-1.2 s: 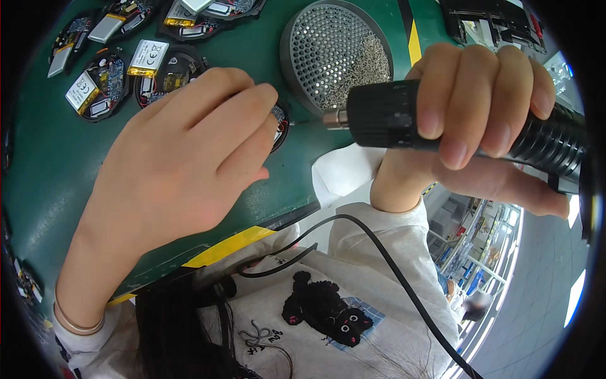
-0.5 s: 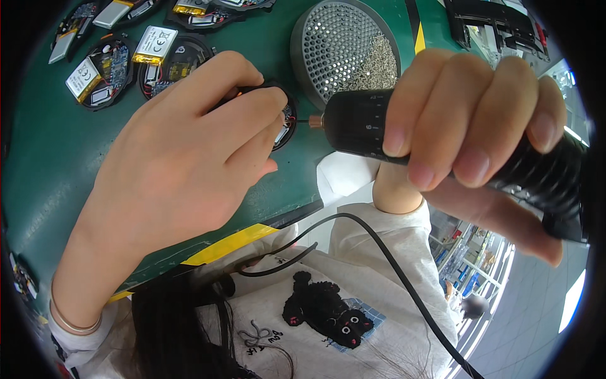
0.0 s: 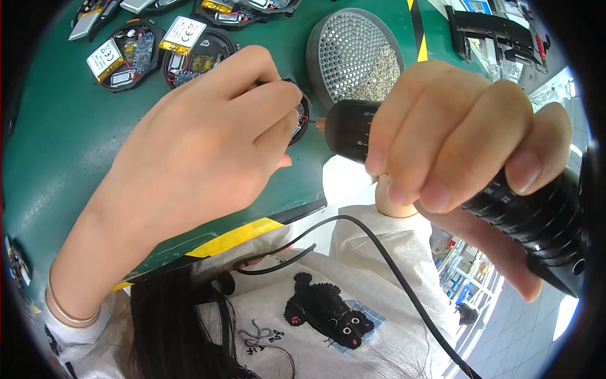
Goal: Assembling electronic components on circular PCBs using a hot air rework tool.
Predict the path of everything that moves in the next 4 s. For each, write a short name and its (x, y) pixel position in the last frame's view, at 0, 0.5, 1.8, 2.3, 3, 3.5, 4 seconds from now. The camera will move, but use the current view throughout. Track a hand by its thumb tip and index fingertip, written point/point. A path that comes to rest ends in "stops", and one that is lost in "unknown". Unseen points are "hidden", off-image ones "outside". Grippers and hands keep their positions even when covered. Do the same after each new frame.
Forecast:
black electric screwdriver: (440, 163) (408, 148) (472, 88) (454, 129) (450, 133) (458, 139) (456, 131)
round black housing with circuit board: (280, 116) (263, 117) (276, 120) (282, 118) (282, 117) (284, 117) (278, 113)
left hand: (256, 164)/(275, 121) (247, 158)/(267, 119) (247, 158)/(268, 127) (255, 158)/(279, 119) (259, 154)/(296, 108) (249, 154)/(285, 112) (273, 151)/(284, 115)
right hand: (490, 309)/(502, 229) (492, 305)/(491, 224) (535, 197)/(521, 91) (531, 253)/(542, 142) (529, 261)/(542, 149) (529, 279)/(542, 163) (537, 258)/(542, 146)

